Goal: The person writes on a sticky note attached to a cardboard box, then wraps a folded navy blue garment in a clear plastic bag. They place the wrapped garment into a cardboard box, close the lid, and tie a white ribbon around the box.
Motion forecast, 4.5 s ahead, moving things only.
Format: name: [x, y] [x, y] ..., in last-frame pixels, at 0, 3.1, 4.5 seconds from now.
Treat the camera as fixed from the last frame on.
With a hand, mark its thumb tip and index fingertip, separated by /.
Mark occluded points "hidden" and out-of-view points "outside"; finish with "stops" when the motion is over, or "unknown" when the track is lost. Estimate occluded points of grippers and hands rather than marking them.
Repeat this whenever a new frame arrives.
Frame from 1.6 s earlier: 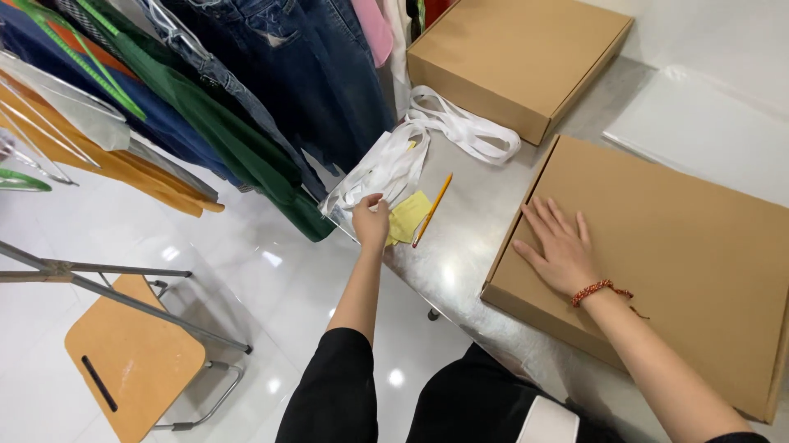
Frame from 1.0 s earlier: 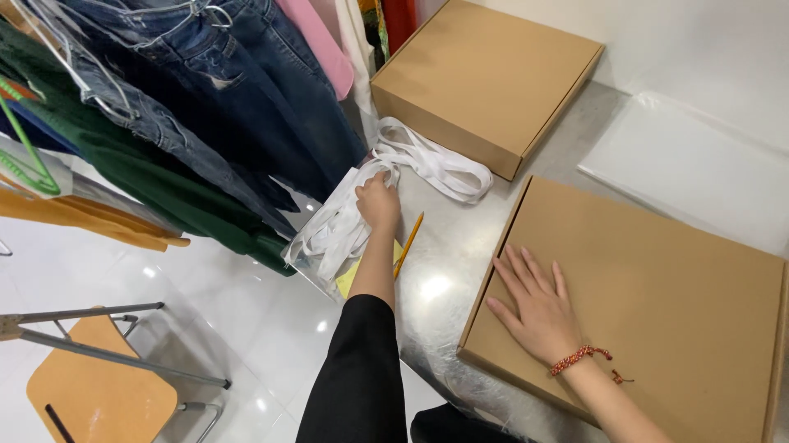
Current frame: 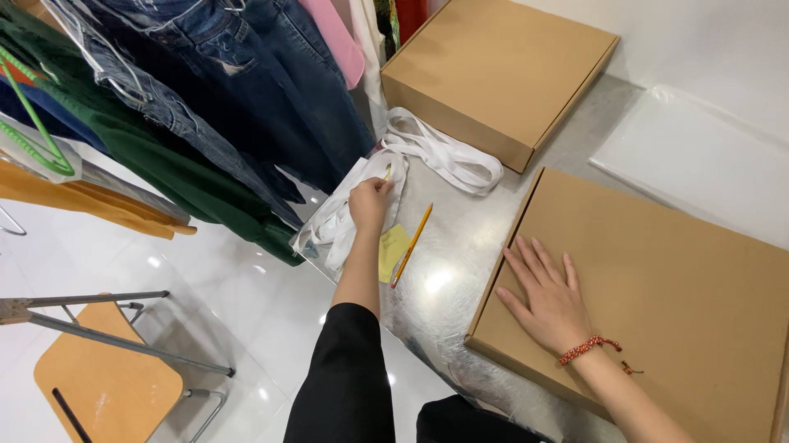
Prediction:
long white ribbon: [360, 207] [481, 360] [456, 332]
left hand: [393, 186]/[388, 188] [175, 254]/[207, 242] [423, 327]/[427, 325]
right hand: [498, 290]/[504, 251] [763, 261]/[760, 237] [463, 376]/[457, 355]

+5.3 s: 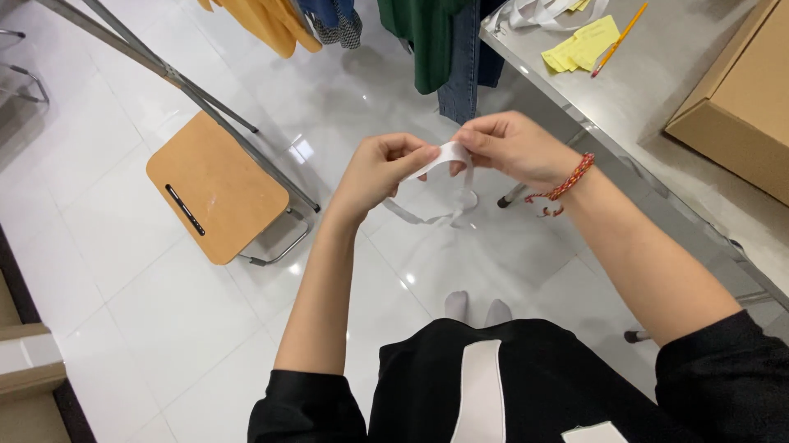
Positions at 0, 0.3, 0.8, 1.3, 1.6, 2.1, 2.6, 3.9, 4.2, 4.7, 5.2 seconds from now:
long white ribbon: [451, 158] [466, 130] [468, 149] [487, 140] [493, 150] [581, 173] [729, 272] outside outside outside outside
left hand: [432, 153]/[433, 156] [419, 147]/[418, 156] [465, 141]/[458, 149] [450, 150]/[447, 156] [467, 152]/[464, 157] [536, 171]/[523, 174] [603, 216]/[585, 215] [781, 143]/[761, 145] [776, 134]/[753, 137] [781, 112]/[759, 115] [776, 110]/[756, 121]
right hand: [460, 134]/[452, 153] [515, 102]/[508, 107] [486, 126]/[472, 148] [526, 120]/[532, 131] [520, 136]/[505, 150] [636, 177]/[640, 196] outside outside outside outside outside

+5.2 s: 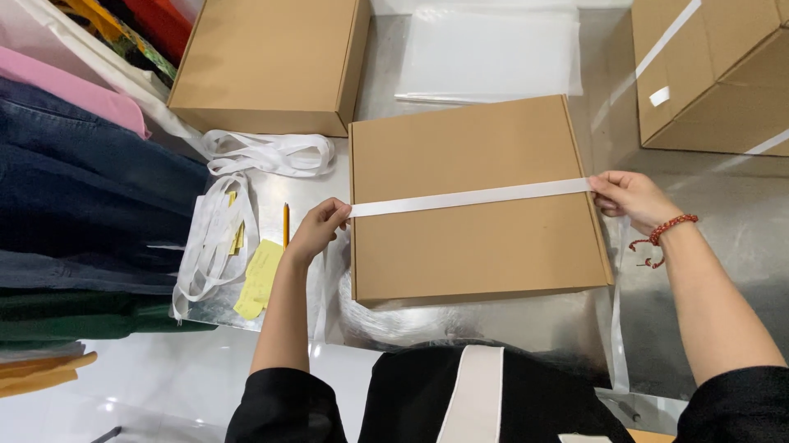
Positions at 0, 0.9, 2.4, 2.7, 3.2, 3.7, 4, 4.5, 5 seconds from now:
flat brown cardboard box: [475, 199] [466, 202] [485, 162] [507, 159] [565, 175] stops
long white ribbon: [471, 197] [462, 200] [610, 219] [619, 207] [575, 213] [541, 203] [522, 208] [491, 223] [489, 222]
left hand: [347, 208]/[347, 220] [339, 215]/[349, 219] [289, 186]/[298, 174] [287, 180]/[296, 175] [290, 182]/[299, 178] [367, 213]/[364, 207] [432, 223]/[429, 221] [498, 235]/[491, 223] [487, 228]/[482, 243]
right hand: [592, 180]/[592, 193] [577, 202]/[566, 200] [624, 150]/[616, 148] [647, 146]/[643, 153] [598, 175]/[589, 179] [547, 194]/[548, 198] [527, 204]/[533, 208] [487, 215]/[490, 224] [476, 237]/[477, 230]

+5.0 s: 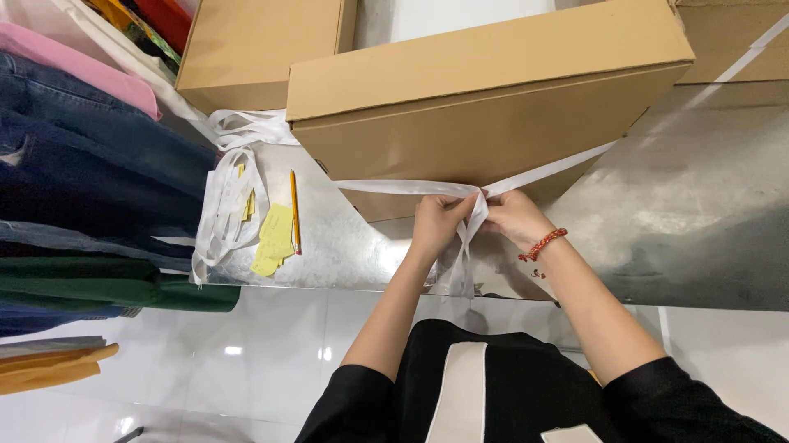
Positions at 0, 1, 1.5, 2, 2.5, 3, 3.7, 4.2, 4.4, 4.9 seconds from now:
long white ribbon: [477, 194] [471, 196] [467, 191] [480, 189] [460, 197] [474, 200] [471, 205] [472, 198] [472, 196] [478, 186]
left hand: [475, 200]/[472, 216] [455, 209]/[466, 199] [421, 197]/[448, 199] outside [448, 26]/[422, 75] [492, 78]/[471, 79] outside outside outside [483, 100]/[469, 93]
right hand: [465, 210]/[468, 204] [484, 197]/[478, 193] [486, 192]/[490, 199] [484, 200]/[487, 209] [484, 202]/[485, 211] [479, 205]/[471, 211] [481, 215]/[464, 221] [486, 208]/[470, 220] [490, 205]/[477, 217] [493, 193]/[481, 206]

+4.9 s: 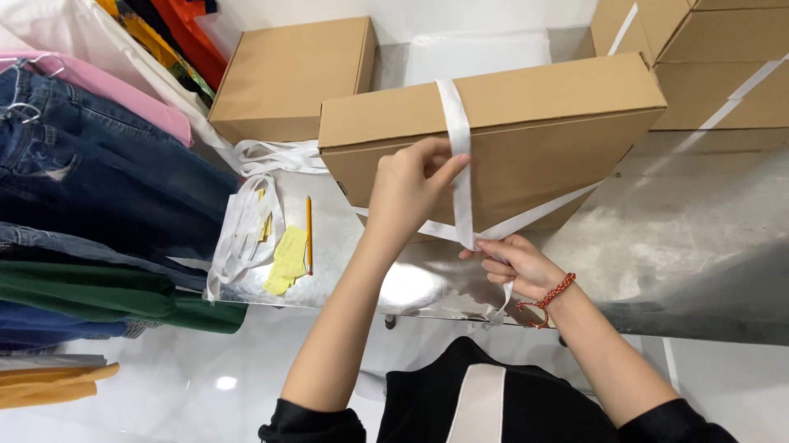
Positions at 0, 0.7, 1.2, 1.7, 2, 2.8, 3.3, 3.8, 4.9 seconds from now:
long white ribbon: [466, 235] [475, 224] [473, 220] [471, 221] [470, 220] [467, 216] [463, 214] [458, 212] [469, 220]
left hand: [466, 161]/[456, 154] [453, 100]/[447, 107] [465, 107]/[458, 111] [461, 119]/[473, 83] [457, 114]/[469, 92] [461, 94]/[469, 58] [457, 7]/outside outside [469, 132]/[474, 81]
right hand: [482, 241]/[471, 252] [480, 240]/[460, 243] [468, 235]/[451, 247] [465, 235]/[449, 246] [462, 233]/[447, 246] [459, 234]/[445, 248] [454, 236]/[440, 250] [457, 237]/[441, 250] [467, 237]/[451, 248]

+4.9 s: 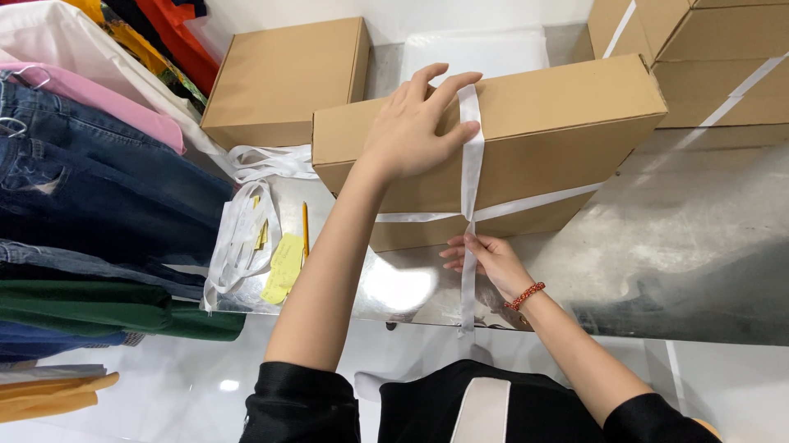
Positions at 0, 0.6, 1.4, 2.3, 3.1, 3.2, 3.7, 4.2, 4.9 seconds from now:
flat brown cardboard box: [483, 153] [483, 153] [468, 169] [409, 193] [385, 370] [379, 348] [428, 279] [459, 251] [459, 239]
long white ribbon: [470, 218] [464, 218] [462, 218] [412, 206] [381, 318] [372, 274] [417, 221] [457, 234] [466, 232]
left hand: [470, 128]/[474, 77] [461, 127]/[467, 91] [475, 175]/[452, 92] [388, 139]/[352, 101] [358, 318]/[359, 180] [386, 323]/[375, 203] [427, 305]/[427, 260] [460, 314]/[479, 299] [479, 312]/[486, 289]
right hand: [468, 235]/[451, 247] [464, 234]/[448, 246] [459, 251]/[448, 255] [445, 261]/[467, 275] [456, 150]/[427, 145] [464, 118]/[434, 113] [464, 121]/[428, 116] [496, 255]/[470, 249] [506, 331]/[485, 329]

